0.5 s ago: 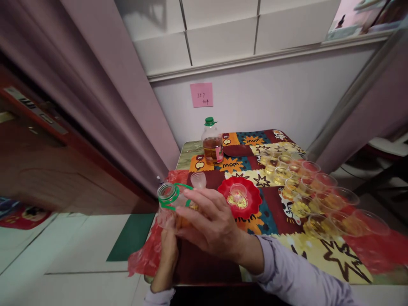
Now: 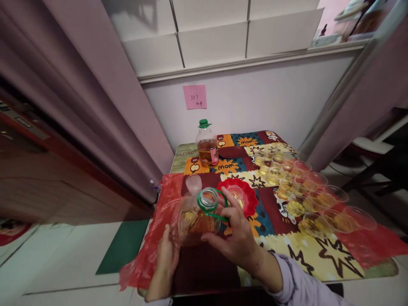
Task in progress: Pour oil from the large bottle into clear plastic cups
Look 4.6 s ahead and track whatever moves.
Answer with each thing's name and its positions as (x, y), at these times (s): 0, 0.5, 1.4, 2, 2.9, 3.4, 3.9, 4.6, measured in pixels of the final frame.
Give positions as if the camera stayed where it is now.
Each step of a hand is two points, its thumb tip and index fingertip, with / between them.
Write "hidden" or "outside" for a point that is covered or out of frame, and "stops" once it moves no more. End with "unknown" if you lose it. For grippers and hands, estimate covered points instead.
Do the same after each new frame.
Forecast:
large open oil bottle with green handle: (194, 218) (197, 217) (185, 225) (186, 223) (188, 220) stops
left hand: (174, 221)/(178, 219) (171, 225)/(175, 217) (147, 232)/(157, 224) (151, 226)/(156, 218) (158, 219)/(157, 214) stops
right hand: (202, 237)/(214, 215) (203, 243)/(223, 213) (209, 227)/(224, 201) (212, 222)/(227, 199) (214, 219)/(227, 199) (215, 218)/(227, 198) (215, 218)/(227, 199) (215, 219)/(227, 202)

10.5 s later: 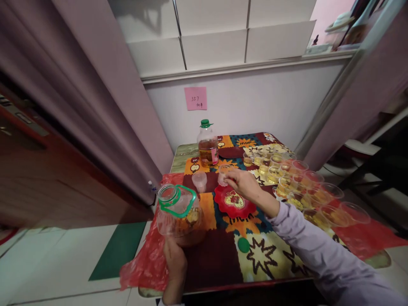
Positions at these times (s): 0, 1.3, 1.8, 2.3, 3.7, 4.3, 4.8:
large open oil bottle with green handle: (180, 217) (175, 215) (194, 217) (203, 215) (188, 222) (191, 220) (194, 218)
clear plastic cup: (223, 177) (233, 188) stops
left hand: (171, 232)/(174, 222) (173, 225)/(173, 224) (168, 227)/(173, 222) (180, 218)/(186, 213) (154, 235)/(164, 223) (158, 229)/(167, 220) (160, 223)/(167, 218)
right hand: (226, 179)/(225, 182) (171, 234)/(170, 213) (192, 236)/(204, 209) (207, 234)/(225, 208) (215, 216)/(226, 199) (219, 212)/(227, 193) (220, 209)/(228, 192)

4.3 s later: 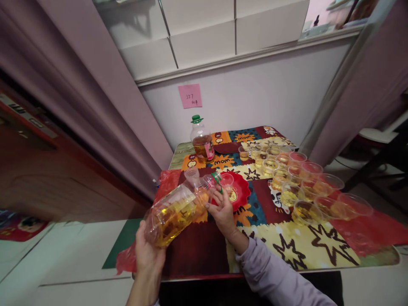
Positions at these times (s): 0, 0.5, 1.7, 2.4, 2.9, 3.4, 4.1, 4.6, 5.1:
large open oil bottle with green handle: (178, 212) (180, 210) (180, 206) stops
left hand: (146, 219)/(156, 212) (147, 213)/(155, 209) (149, 205)/(155, 206) (150, 203)/(155, 204) stops

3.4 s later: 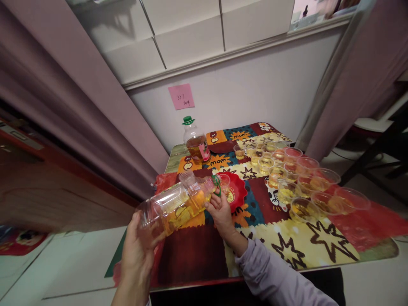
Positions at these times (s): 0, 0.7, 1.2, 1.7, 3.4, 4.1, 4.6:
clear plastic cup: (223, 183) (223, 183) (223, 183) (223, 183) (223, 183) (222, 182) (225, 164)
right hand: (205, 202)/(215, 191) (204, 203)/(214, 191) (204, 203)/(213, 192) (204, 203)/(213, 192) (167, 218)/(163, 187) (218, 188)/(220, 176) (223, 167)/(224, 154)

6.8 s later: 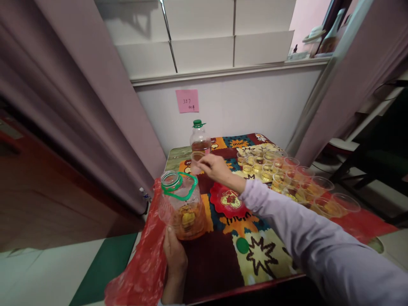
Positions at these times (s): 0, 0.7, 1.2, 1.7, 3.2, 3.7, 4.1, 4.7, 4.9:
large open oil bottle with green handle: (184, 208) (185, 208) (189, 210) (208, 209) (184, 216) (188, 212) (188, 211) (190, 207) (190, 206)
clear plastic cup: (198, 162) (233, 191) (234, 187) stops
left hand: (173, 225)/(174, 216) (171, 227)/(174, 217) (173, 229)/(173, 222) (179, 221)/(187, 213) (142, 223)/(153, 217) (147, 214)/(156, 210) (148, 211)/(157, 209) (150, 207)/(156, 205) (149, 208)/(155, 206)
right hand: (201, 165)/(200, 167) (232, 188)/(228, 180) (187, 208)/(191, 200) (220, 216)/(237, 200) (210, 216)/(218, 192) (214, 211)/(219, 190) (215, 210)/(220, 190) (217, 207)/(220, 191) (218, 207)/(220, 191)

